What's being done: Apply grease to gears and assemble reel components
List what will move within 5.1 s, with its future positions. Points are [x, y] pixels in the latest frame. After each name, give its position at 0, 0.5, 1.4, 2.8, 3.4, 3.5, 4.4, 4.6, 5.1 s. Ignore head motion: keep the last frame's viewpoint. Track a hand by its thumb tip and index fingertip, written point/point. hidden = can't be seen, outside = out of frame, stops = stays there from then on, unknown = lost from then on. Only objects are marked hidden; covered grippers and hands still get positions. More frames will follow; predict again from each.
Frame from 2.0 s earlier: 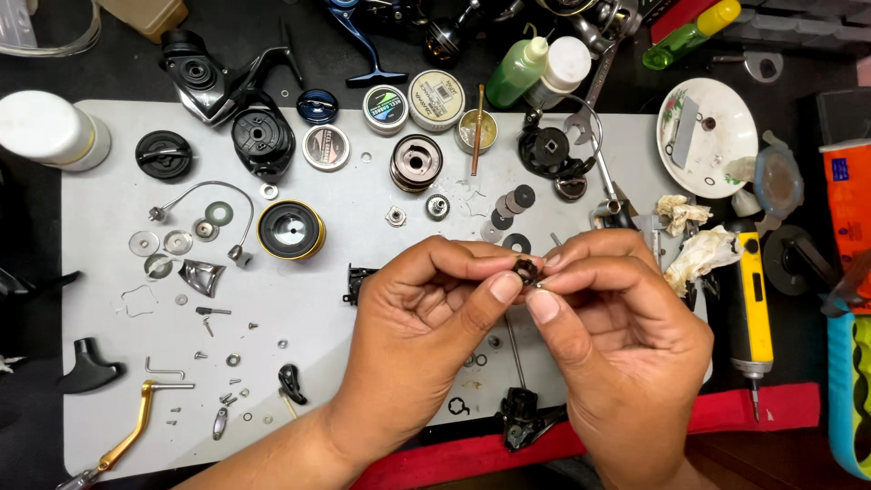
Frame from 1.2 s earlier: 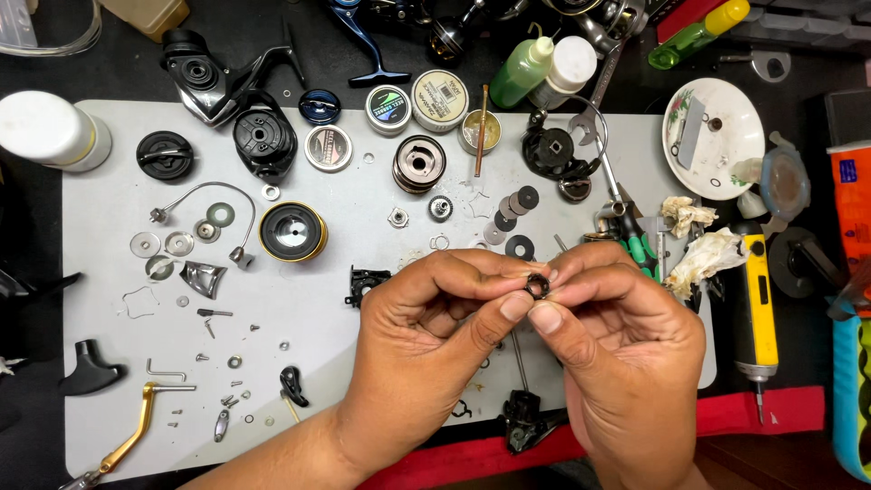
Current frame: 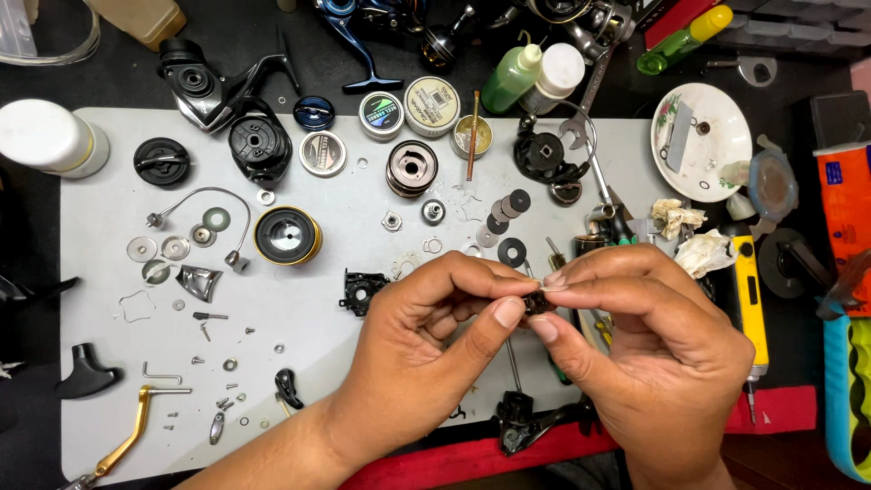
small black roller bearing cage: [535, 302] [530, 301] [487, 254] [507, 281] [514, 288] [516, 288] [523, 297] stops
left hand: [512, 309]/[521, 296] [512, 312]/[515, 293] [470, 258]/[476, 251] [493, 293]/[492, 278] [503, 301]/[498, 287] [502, 299]/[496, 285] [503, 294]/[511, 289] [504, 292]/[513, 290] [506, 299]/[512, 294]
right hand: [534, 318]/[557, 287] [528, 315]/[559, 289] [471, 356]/[478, 344] [516, 300]/[529, 298] [527, 302]/[540, 300] [526, 303]/[541, 302] [523, 312]/[542, 275] [523, 309]/[544, 279] [520, 308]/[550, 285]

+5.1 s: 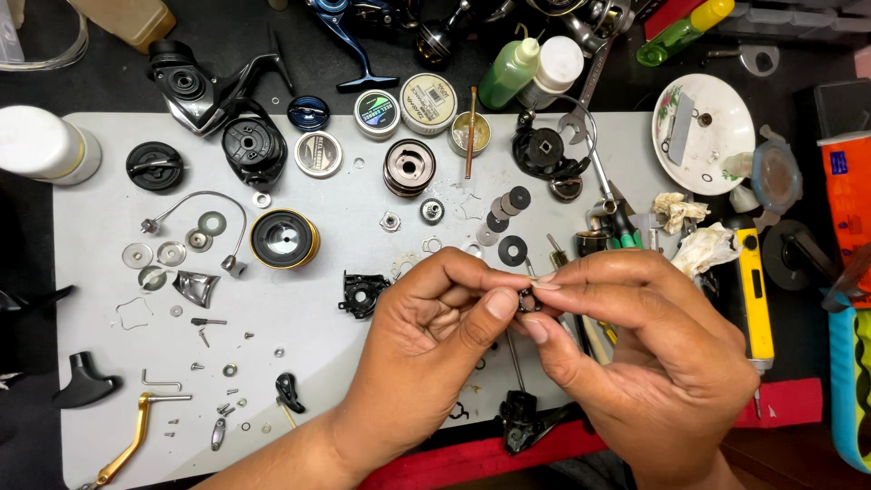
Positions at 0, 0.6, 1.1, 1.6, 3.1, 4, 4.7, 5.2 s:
small black roller bearing cage: [527, 301] [524, 295] [489, 265] [491, 265] [517, 292] [487, 259] [492, 261] [527, 295]
left hand: [507, 302]/[512, 296] [511, 303]/[513, 287] [476, 275]/[482, 263] [476, 271]/[480, 260] [508, 305]/[502, 287] [476, 274]/[474, 257] [479, 277]/[476, 260] [516, 310]/[510, 291]
right hand: [521, 310]/[551, 287] [527, 311]/[556, 281] [476, 353]/[483, 339] [456, 356]/[458, 331] [523, 303]/[546, 298] [461, 316]/[463, 301] [465, 324]/[477, 318] [549, 317]/[562, 305]

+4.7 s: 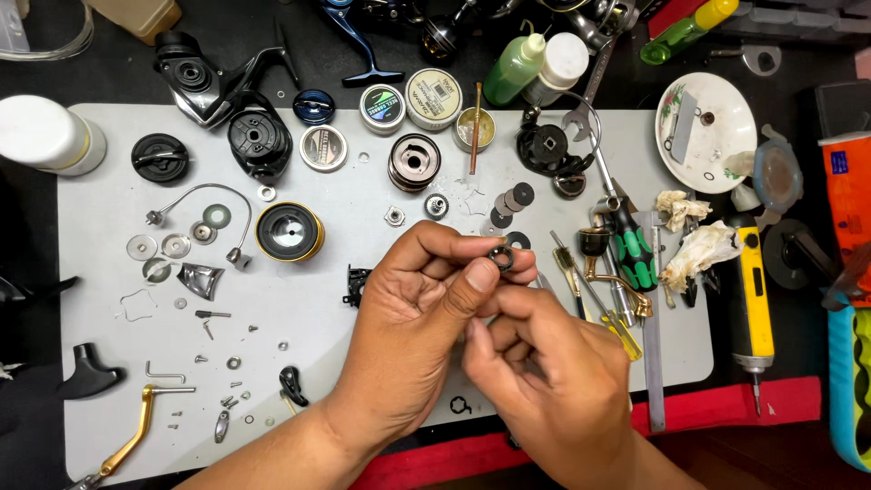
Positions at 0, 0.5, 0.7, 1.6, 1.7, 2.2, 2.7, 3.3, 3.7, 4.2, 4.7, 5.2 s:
small black roller bearing cage: [502, 257] [538, 291] [538, 292] [540, 294] [536, 292] [527, 276] [527, 278] [549, 304] [550, 303] [547, 297] [530, 281] [535, 285]
left hand: [490, 272]/[486, 256] [527, 305]/[521, 287] [525, 308]/[518, 287] [528, 307]/[521, 289] [525, 306]/[522, 287] [515, 286]/[518, 270] [515, 287]/[515, 272] [538, 309]/[536, 297] [539, 309]/[532, 301] [535, 302]/[523, 299] [517, 277]/[516, 277] [519, 282]/[521, 278]
right hand: [474, 319]/[486, 313] [558, 313]/[571, 301] [553, 315]/[566, 300] [553, 317]/[585, 303] [563, 317]/[599, 297] [546, 310]/[552, 288] [522, 339]/[526, 316] [583, 310]/[558, 292] [576, 309]/[547, 293] [570, 312]/[546, 298] [558, 301]/[533, 271] [527, 304]/[550, 264]

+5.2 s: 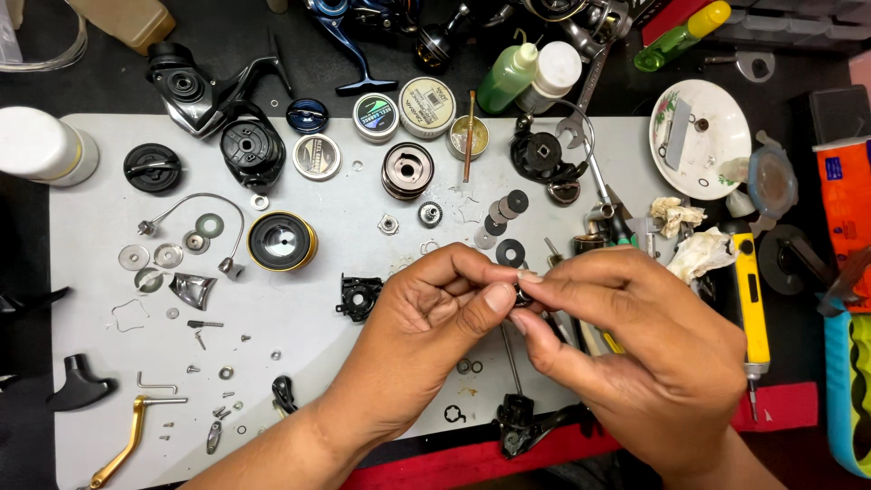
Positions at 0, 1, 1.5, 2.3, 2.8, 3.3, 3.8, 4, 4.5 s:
small black roller bearing cage: [520, 297] [518, 305] [517, 301] [523, 300] [515, 292] [521, 289] [519, 288] [510, 281] [490, 271]
small silver metal sleeve: hidden hidden hidden hidden hidden [522, 286] [520, 285] [511, 278] [490, 268]
left hand: [505, 294]/[507, 289] [505, 298]/[509, 294] [503, 291]/[512, 292] [506, 307]/[516, 294] [499, 293]/[497, 296] [505, 290]/[519, 283] [504, 289]/[517, 279] [491, 282]/[505, 276] [471, 274]/[485, 264]
right hand: [512, 316]/[534, 277] [519, 310]/[529, 289] [509, 312]/[534, 290] [519, 305]/[535, 291] [530, 302]/[532, 278] [534, 302]/[537, 278] [544, 305]/[560, 267] [547, 323]/[565, 297] [451, 359]/[457, 348]

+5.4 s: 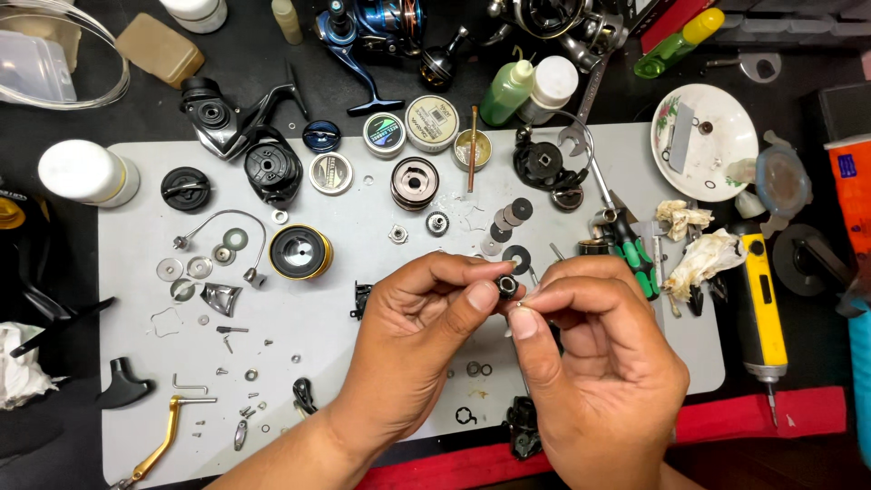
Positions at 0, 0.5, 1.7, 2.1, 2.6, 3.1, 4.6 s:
small black roller bearing cage: [506, 286] [512, 294] [502, 283] [486, 271] [496, 277] [499, 282] [512, 304]
small silver metal sleeve: [508, 284] [513, 293] [503, 282] [486, 270] [497, 275] [500, 281] [513, 303]
left hand: [490, 292]/[494, 278] [498, 307]/[498, 290] [484, 289]/[494, 267] [468, 276]/[483, 259] [480, 285]/[488, 265] [484, 292]/[495, 270] [501, 310]/[503, 293]
right hand: [521, 310]/[534, 309] [521, 310]/[536, 311] [596, 295]/[609, 279] [476, 335]/[482, 325] [465, 336]/[466, 326] [493, 363]/[502, 352] [580, 327]/[586, 306]

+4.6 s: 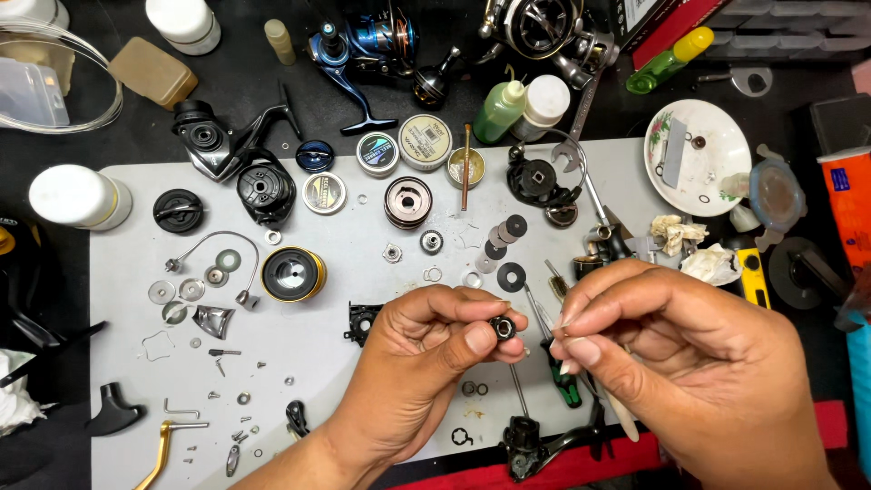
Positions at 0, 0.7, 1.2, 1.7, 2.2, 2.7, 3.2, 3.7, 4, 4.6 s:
small black roller bearing cage: [502, 328] [514, 336] [515, 336] [520, 328] [530, 339] [530, 344] [527, 347] [536, 348] [532, 346] [524, 342]
small silver metal sleeve: [504, 327] [516, 334] [518, 335] [522, 325] [530, 338] [529, 342] [528, 346] [538, 347] [534, 345] [526, 341]
left hand: [491, 334]/[494, 317] [504, 336]/[510, 324] [506, 338]/[515, 325] [518, 339]/[520, 323] [526, 340]/[529, 330] [528, 344]/[531, 338] [524, 349]/[528, 336] [531, 356]/[538, 340] [532, 358]/[540, 342] [515, 342]/[520, 330]
right hand: [571, 353]/[576, 331] [546, 346]/[543, 330] [559, 342]/[560, 329] [555, 346]/[557, 337] [540, 352]/[544, 339] [542, 362]/[537, 340] [542, 359]/[539, 332] [546, 361]/[554, 339] [555, 373]/[548, 346] [552, 348]/[560, 318]

